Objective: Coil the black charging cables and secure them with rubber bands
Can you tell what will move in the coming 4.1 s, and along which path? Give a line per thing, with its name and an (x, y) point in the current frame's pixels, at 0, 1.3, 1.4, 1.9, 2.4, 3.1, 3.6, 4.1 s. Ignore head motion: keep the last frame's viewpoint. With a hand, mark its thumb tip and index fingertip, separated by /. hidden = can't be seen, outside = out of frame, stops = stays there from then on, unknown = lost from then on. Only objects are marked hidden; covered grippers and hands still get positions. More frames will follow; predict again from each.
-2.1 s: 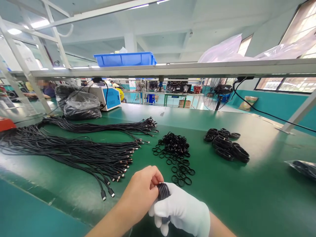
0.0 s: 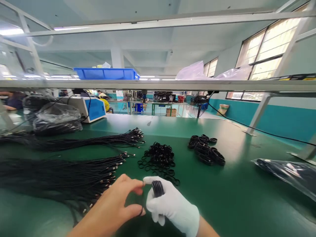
black charging cable: (158, 190) (160, 199) (156, 206) (156, 198) (150, 207) (146, 200) (144, 198) (142, 203)
black rubber band: (143, 200) (148, 220) (148, 222) (148, 198) (147, 198) (145, 199) hidden hidden
right hand: (147, 209)/(143, 184) (156, 232)/(146, 196) (157, 233)/(147, 197) (155, 220)/(147, 195) (151, 185)/(139, 217) (150, 180)/(133, 202) (140, 207)/(137, 191) (139, 222)/(135, 200)

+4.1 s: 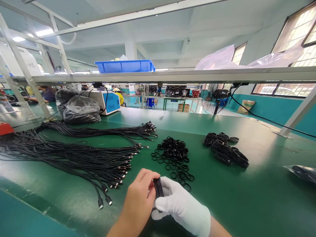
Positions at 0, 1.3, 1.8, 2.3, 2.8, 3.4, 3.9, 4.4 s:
black charging cable: (159, 191) (160, 190) (160, 189) (161, 185) (162, 190) (163, 187) (162, 189) (160, 184)
left hand: (151, 184)/(159, 178) (150, 179)/(157, 174) (151, 178)/(160, 177) (152, 175)/(160, 173) (152, 177)/(162, 174) (156, 175)/(161, 169) (156, 180)/(160, 173) (154, 178)/(157, 171)
right hand: (156, 207)/(151, 187) (163, 193)/(152, 185) (158, 203)/(152, 184) (159, 198)/(152, 180) (163, 183)/(153, 182) (168, 176)/(151, 186) (162, 190)/(154, 192) (158, 194)/(156, 178)

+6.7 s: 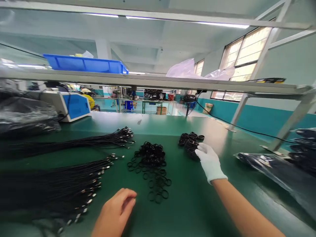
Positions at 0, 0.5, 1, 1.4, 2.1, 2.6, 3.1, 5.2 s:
black charging cable: hidden hidden (30, 224) (124, 226) (138, 215) (174, 179) (147, 204) (153, 213)
left hand: (135, 198)/(138, 200) (90, 198)/(95, 199) (41, 198)/(45, 190) (107, 212)/(121, 206) (133, 203)/(139, 206) unknown
right hand: (197, 149)/(200, 144) (132, 212)/(134, 192) (131, 211)/(133, 194) outside outside (180, 152)/(172, 151) (156, 197)/(138, 205) (160, 209)/(148, 211)

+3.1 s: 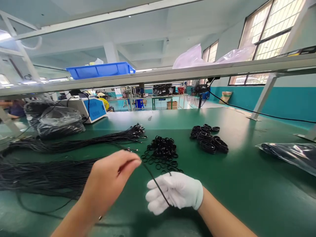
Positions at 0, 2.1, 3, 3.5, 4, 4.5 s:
black charging cable: (157, 184) (163, 192) (157, 201) (157, 189) (151, 214) (152, 218)
left hand: (139, 162)/(140, 164) (144, 189)/(150, 195) (142, 197)/(148, 203) (147, 211)/(150, 215) (143, 195)/(142, 192) (142, 209)/(144, 207)
right hand: (165, 179)/(150, 186) (167, 186)/(158, 189) (156, 194)/(144, 197) (148, 183)/(145, 178) (142, 215)/(136, 220) (149, 220)/(135, 235)

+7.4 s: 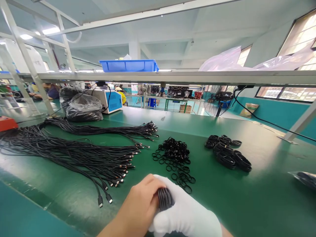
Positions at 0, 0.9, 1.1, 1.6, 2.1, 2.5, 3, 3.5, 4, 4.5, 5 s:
black charging cable: (165, 200) (165, 203) (164, 198) (163, 202) (169, 196) (169, 193) (165, 204) (170, 199) (173, 197) (199, 174) (194, 174)
black rubber band: (175, 186) (175, 186) (175, 186) (175, 186) (175, 186) (175, 186) (175, 186) (175, 186) (175, 186) (175, 186) (169, 175)
left hand: (157, 193)/(168, 194) (153, 191)/(162, 190) (152, 192)/(162, 190) (153, 193)/(166, 192) (155, 189)/(161, 185) (165, 212)/(168, 212) (153, 196)/(165, 193) (162, 192)/(171, 186) (160, 183)/(166, 177) (161, 172)/(163, 174) (171, 177)/(170, 181)

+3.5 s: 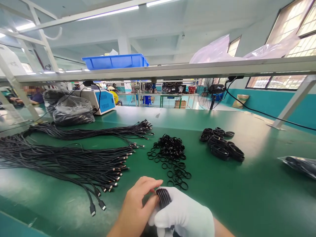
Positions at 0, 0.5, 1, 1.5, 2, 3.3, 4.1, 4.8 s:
black charging cable: (164, 201) (167, 199) (192, 171) (188, 172) (178, 176) (163, 195) (175, 198) (173, 193)
black rubber band: (171, 184) (171, 184) (171, 184) (165, 174) (165, 183) (168, 213) (167, 212) hidden
left hand: (156, 194)/(165, 187) (154, 185)/(160, 177) (155, 173)/(158, 174) (165, 176)/(165, 181) (166, 181)/(162, 186) (163, 216)/(165, 199) (156, 204)/(161, 218) (156, 187)/(159, 175)
right hand: (157, 224)/(152, 220) (159, 207)/(156, 203) (184, 169)/(181, 164) (175, 169)/(178, 164) (170, 182)/(169, 173) (158, 216)/(162, 170) (177, 235)/(165, 192) (171, 215)/(154, 183)

